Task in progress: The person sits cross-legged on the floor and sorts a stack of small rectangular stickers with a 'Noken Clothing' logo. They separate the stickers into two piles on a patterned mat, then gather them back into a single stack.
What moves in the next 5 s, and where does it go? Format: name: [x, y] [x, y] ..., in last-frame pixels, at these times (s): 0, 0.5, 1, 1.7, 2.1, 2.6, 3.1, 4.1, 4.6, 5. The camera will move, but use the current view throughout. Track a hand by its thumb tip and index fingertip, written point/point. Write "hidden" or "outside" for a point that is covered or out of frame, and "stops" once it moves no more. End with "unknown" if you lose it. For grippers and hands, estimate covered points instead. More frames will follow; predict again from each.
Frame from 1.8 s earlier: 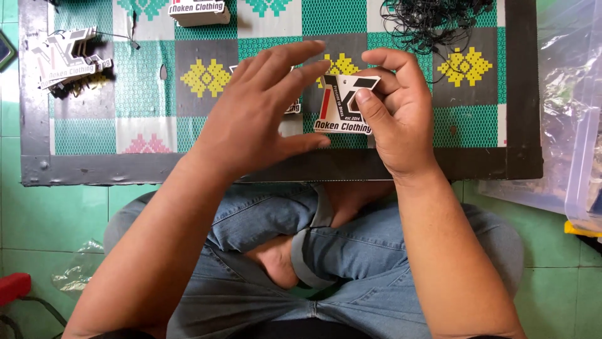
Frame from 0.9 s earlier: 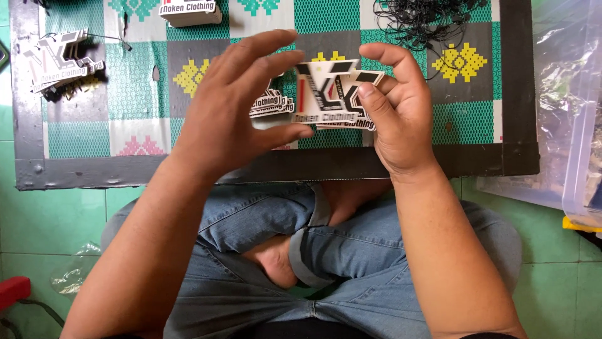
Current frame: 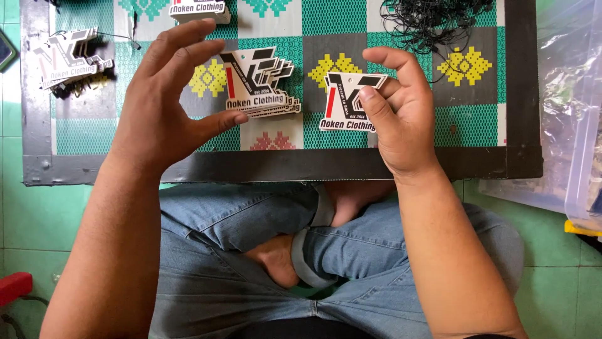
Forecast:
Noken Clothing sticker: [353, 103] [352, 103] [338, 102] [246, 81] [245, 75] hidden hidden hidden hidden hidden
Noken Clothing sticker: hidden hidden hidden [352, 103] [352, 102] [352, 103] [352, 103] [254, 82] [249, 76] [258, 83]
left hand: [246, 117]/[223, 44] [328, 139]/[318, 61] [326, 133]/[318, 69] [241, 118]/[217, 51] [238, 111]/[212, 43] [300, 135]/[291, 58] [340, 133]/[338, 72] [246, 118]/[221, 54] [241, 112]/[212, 47] [282, 131]/[266, 59]

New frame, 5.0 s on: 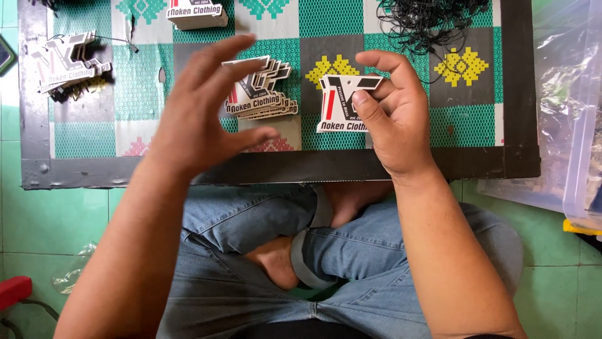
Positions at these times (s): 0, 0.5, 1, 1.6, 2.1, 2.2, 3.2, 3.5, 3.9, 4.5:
Noken Clothing sticker: [348, 105] [349, 104] [304, 97] [250, 88] [247, 80] [246, 80] hidden hidden hidden hidden
Noken Clothing sticker: hidden hidden [350, 104] [347, 104] [348, 104] [348, 104] [338, 104] [313, 99] [260, 78] [253, 79]
left hand: [280, 133]/[263, 61] [333, 134]/[326, 74] [286, 132]/[275, 69] [240, 128]/[218, 56] [246, 120]/[210, 36] [265, 126]/[234, 44] [321, 136]/[312, 74] [297, 135]/[288, 67] [245, 122]/[225, 49] [254, 119]/[220, 34]

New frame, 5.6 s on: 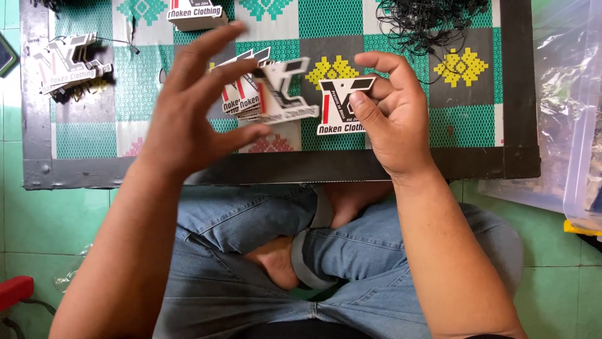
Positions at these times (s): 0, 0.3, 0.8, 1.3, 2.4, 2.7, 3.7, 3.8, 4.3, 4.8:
Noken Clothing sticker: [285, 91] [239, 76] [240, 73] hidden hidden hidden hidden hidden hidden hidden
Noken Clothing sticker: [347, 106] [346, 106] [345, 106] [344, 108] [248, 74] [249, 77] hidden hidden hidden hidden
Noken Clothing sticker: hidden hidden hidden hidden [346, 106] [346, 107] [326, 99] [304, 90] [246, 79] hidden
left hand: [276, 130]/[260, 64] [235, 115]/[210, 50] [235, 115]/[208, 44] [311, 140]/[297, 68] [242, 109]/[212, 52] [243, 111]/[205, 43] [319, 129]/[306, 73] [300, 123]/[283, 64] [246, 116]/[219, 47] [268, 136]/[252, 39]

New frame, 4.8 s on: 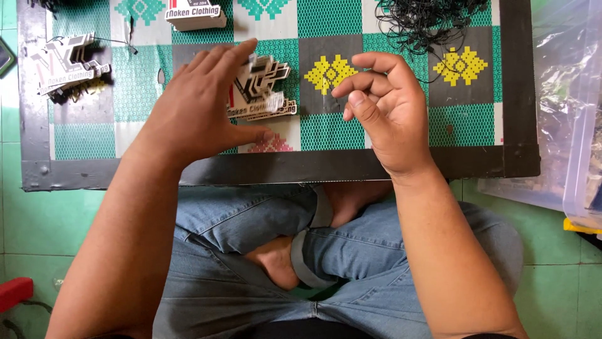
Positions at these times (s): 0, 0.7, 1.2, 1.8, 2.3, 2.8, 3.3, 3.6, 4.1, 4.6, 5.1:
thick stack of Noken Clothing stickers: [258, 89] [260, 90] [265, 93] [327, 98] [327, 101] [331, 100] [332, 96] [335, 99] [350, 104] [368, 99] [365, 96]
Noken Clothing sticker: hidden hidden hidden [268, 87] [268, 87] [269, 94] [311, 115] hidden hidden hidden hidden
left hand: [267, 135]/[250, 38] [264, 122]/[257, 54] [275, 136]/[263, 68] [314, 124]/[320, 74] [312, 138]/[300, 66] [271, 113]/[249, 73] [297, 120]/[296, 109] [320, 117]/[311, 81] [334, 130]/[337, 69] [350, 121]/[374, 67] [366, 133]/[379, 47]
right hand: [353, 94]/[356, 65] [351, 96]/[354, 67] [343, 99]/[347, 72] [318, 113]/[327, 72] [324, 116]/[323, 77] [325, 113]/[327, 80] [336, 116]/[329, 74] [329, 114]/[329, 75] [331, 110]/[352, 57] [352, 110]/[364, 61] [367, 99]/[364, 56]

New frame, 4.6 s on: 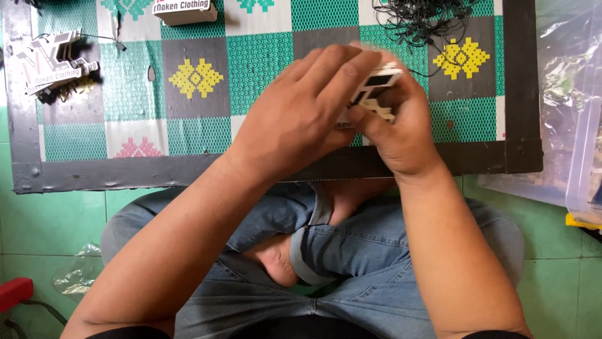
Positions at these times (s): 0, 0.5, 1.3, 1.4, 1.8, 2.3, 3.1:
Noken Clothing sticker: hidden [359, 94] [354, 94] [349, 96] [341, 97] [295, 94] [155, 132]
left hand: [347, 117]/[371, 60] [364, 129]/[376, 39] [354, 133]/[369, 54] [349, 136]/[364, 53] [341, 133]/[353, 56] [294, 131]/[297, 56] [170, 157]/[153, 81]
right hand: [348, 107]/[360, 54] [364, 93]/[361, 48] [370, 82]/[362, 45] [368, 84]/[360, 47] [367, 88]/[358, 52] [365, 89]/[362, 52] [358, 94]/[357, 55]

